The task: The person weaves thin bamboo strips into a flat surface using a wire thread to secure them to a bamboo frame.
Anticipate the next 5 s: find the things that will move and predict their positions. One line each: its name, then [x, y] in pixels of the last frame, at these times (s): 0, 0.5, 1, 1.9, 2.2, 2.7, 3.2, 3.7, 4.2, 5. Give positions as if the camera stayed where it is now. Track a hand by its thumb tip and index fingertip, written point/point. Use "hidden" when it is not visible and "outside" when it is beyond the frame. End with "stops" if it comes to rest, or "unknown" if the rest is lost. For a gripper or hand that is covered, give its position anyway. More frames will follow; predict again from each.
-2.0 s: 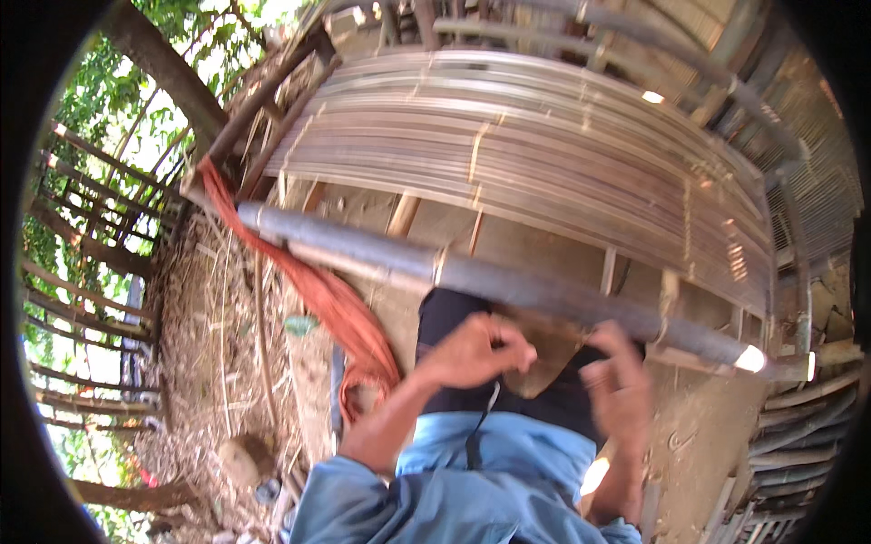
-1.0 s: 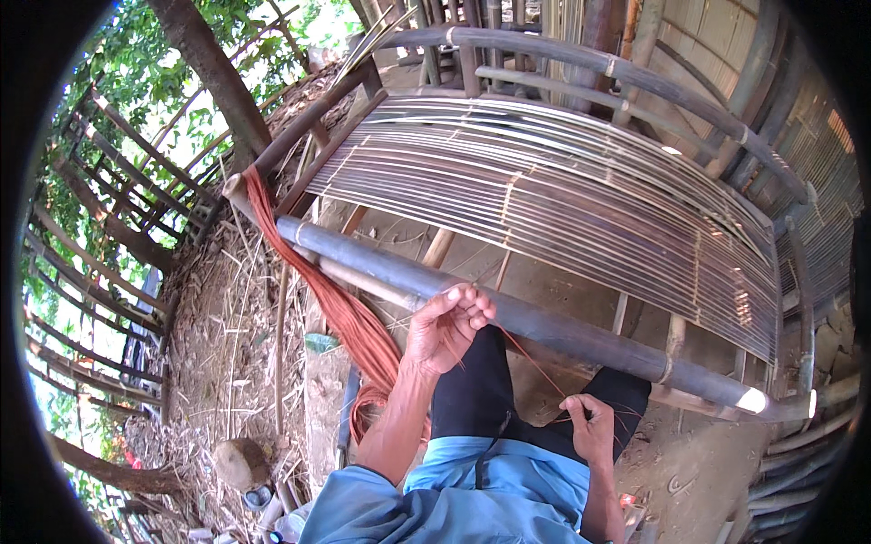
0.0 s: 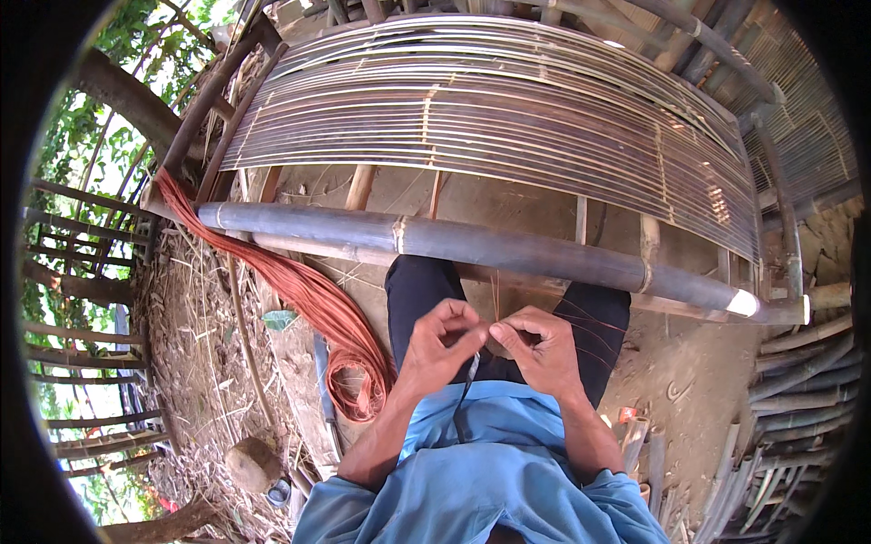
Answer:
thin orange wire strand: [490, 330] [483, 335] [483, 340] [511, 325] [510, 318] [514, 318] [515, 318] [516, 322] [515, 326] [519, 335]
left hand: [482, 332]/[474, 321] [477, 306]/[487, 305] [483, 315]/[491, 318] [500, 325]/[501, 321] [502, 318]/[504, 315] [507, 319]/[509, 305] [506, 322]/[504, 299] [507, 319]/[510, 308] [508, 327]/[511, 325] [512, 334]/[514, 333]
right hand: [496, 330]/[499, 329] [488, 346]/[493, 344] [493, 351]/[498, 347] [517, 326]/[517, 328] [518, 318]/[515, 322] [518, 324]/[521, 323] [521, 323]/[520, 317] [525, 325]/[523, 320] [522, 326]/[523, 321] [521, 341]/[521, 327]

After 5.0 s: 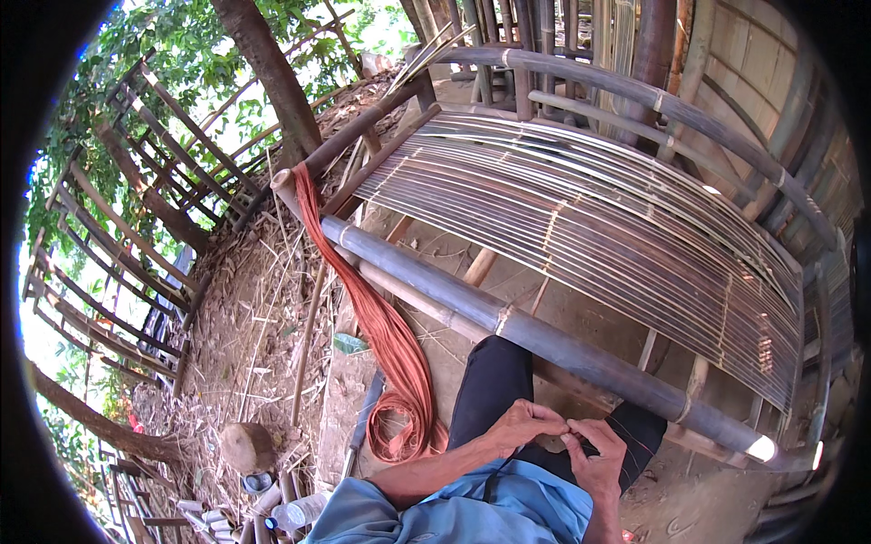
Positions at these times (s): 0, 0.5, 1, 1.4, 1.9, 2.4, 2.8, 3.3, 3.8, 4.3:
thin orange wire strand: [568, 430] [574, 445] [610, 432] [626, 432] [636, 354] [638, 363] [628, 381] [622, 378] [626, 381] [630, 377]
left hand: [561, 429]/[561, 429] [568, 443]/[568, 442] [600, 431]/[599, 432] [599, 416]/[598, 417] [620, 341]/[614, 338] [622, 357]/[616, 350] [621, 366]/[629, 359] [621, 371]/[614, 378] [629, 368]/[628, 374] [630, 372]/[631, 380]
right hand: [568, 434]/[574, 422] [580, 446]/[585, 444] [616, 440]/[621, 437] [652, 426]/[651, 421] [644, 361]/[645, 356] [666, 364]/[655, 366] [641, 389]/[635, 379] [625, 393]/[623, 386] [621, 397]/[626, 388] [628, 386]/[631, 381]

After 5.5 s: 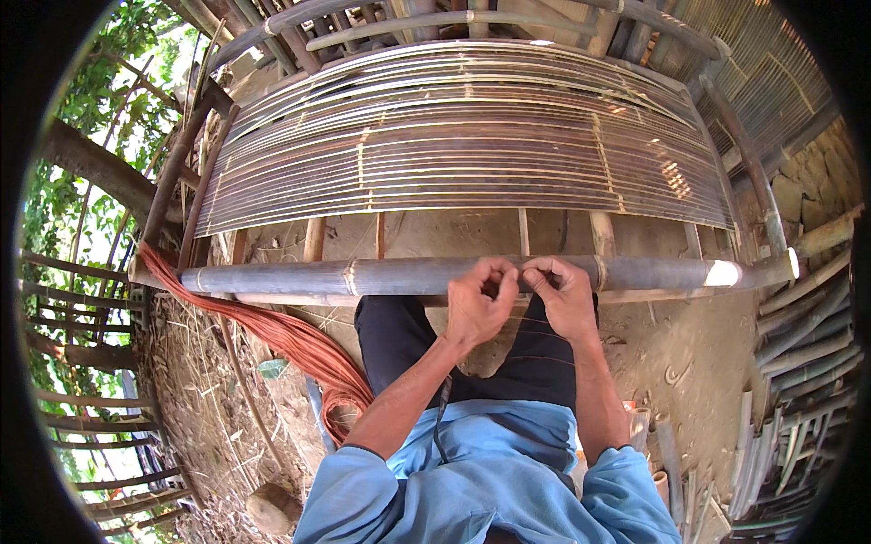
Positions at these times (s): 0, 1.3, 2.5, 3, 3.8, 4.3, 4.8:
thin orange wire strand: [520, 275] [519, 264] [516, 265] [535, 239] [558, 210] [415, 222] [342, 235]
left hand: [515, 280]/[512, 273] [513, 265]/[517, 269] [504, 268]/[498, 265] [519, 207]/[524, 247] [535, 120]/[540, 185] [60, 250]/[70, 228] unknown
right hand: [528, 274]/[525, 271] [525, 268]/[525, 263] [528, 262]/[535, 260] [537, 243]/[539, 244] [552, 241]/[545, 237] [520, 249]/[512, 242] [533, 247]/[525, 237]

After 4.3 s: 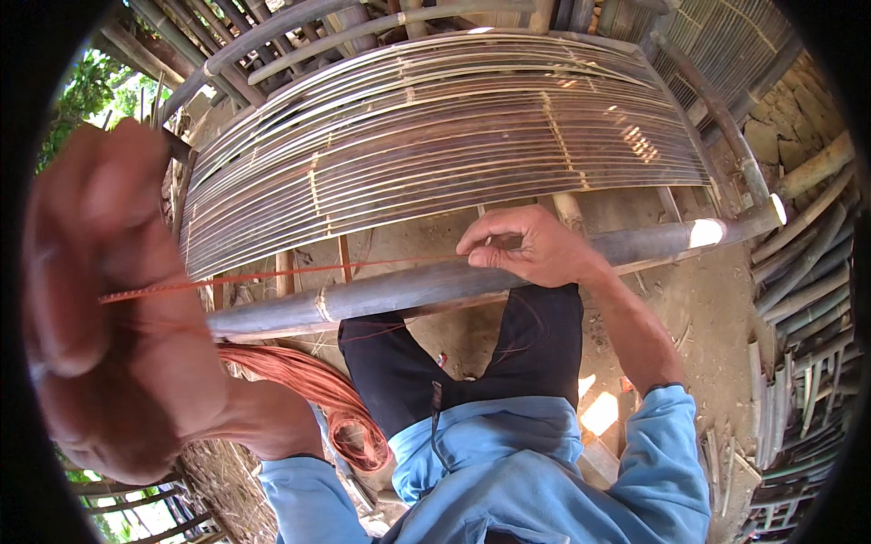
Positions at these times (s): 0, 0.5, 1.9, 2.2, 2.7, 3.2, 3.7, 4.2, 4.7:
thin orange wire strand: [333, 267] [296, 274] [485, 231] [505, 243] [516, 244] [507, 247] [512, 246] [484, 247] [415, 282]
right hand: [474, 253]/[467, 247] [488, 249]/[479, 239] [512, 251]/[550, 253] [514, 251]/[550, 246] [521, 251]/[534, 251] [519, 251]/[537, 248] [520, 251]/[539, 248] [500, 264]/[506, 257] [512, 287]/[532, 288]

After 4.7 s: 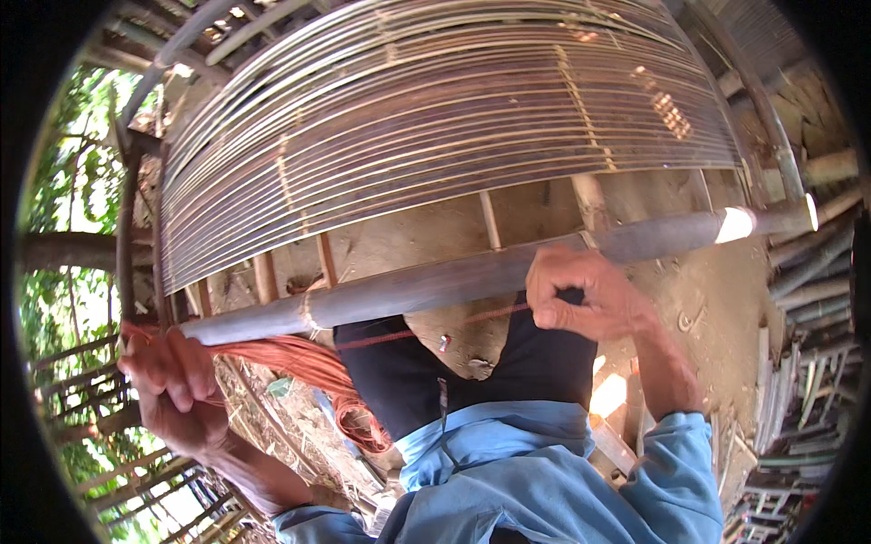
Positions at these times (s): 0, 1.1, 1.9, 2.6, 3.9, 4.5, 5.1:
thin orange wire strand: [401, 335] [349, 470] [400, 387] hidden hidden hidden hidden
thin orange wire strand: hidden hidden hidden hidden hidden [302, 383] [373, 447]
long bundle of orange wire: [299, 359] [299, 359] [299, 359] [299, 359] [292, 367] [249, 401] [298, 357]
left hand: [127, 361]/[160, 380] [238, 454]/[246, 451] [317, 401]/[311, 387] [334, 382]/[337, 388] [333, 380]/[339, 378] [369, 415]/[365, 398] [383, 435]/[377, 434]

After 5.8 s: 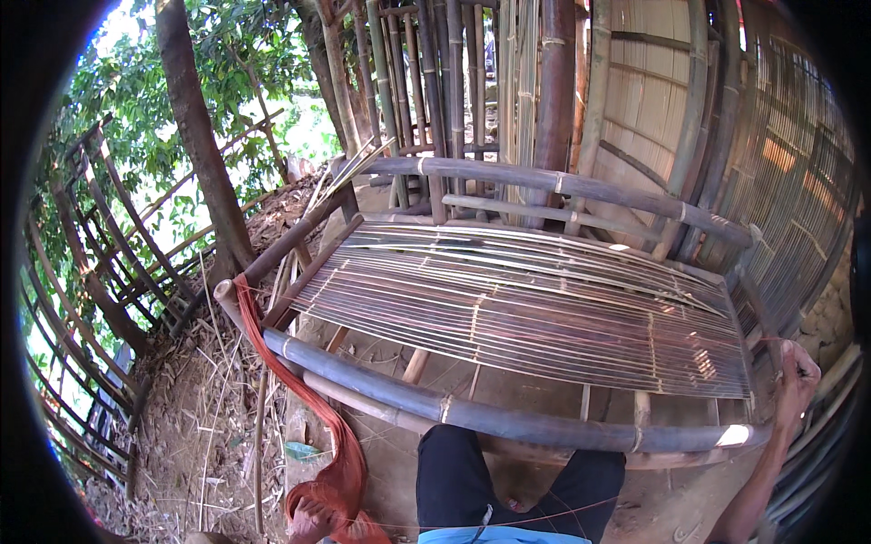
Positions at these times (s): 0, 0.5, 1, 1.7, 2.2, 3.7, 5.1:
thin orange wire strand: [572, 511] [600, 502] [550, 487] [516, 475] [483, 466] [491, 489] [488, 480]
left hand: [338, 516]/[329, 518] [381, 482]/[362, 444] [441, 454]/[434, 447] [491, 473]/[488, 475] [361, 413]/[365, 427] [485, 474]/[491, 475] [484, 478]/[486, 468]
right hand: [790, 345]/[784, 343] [765, 379]/[768, 379] unknown

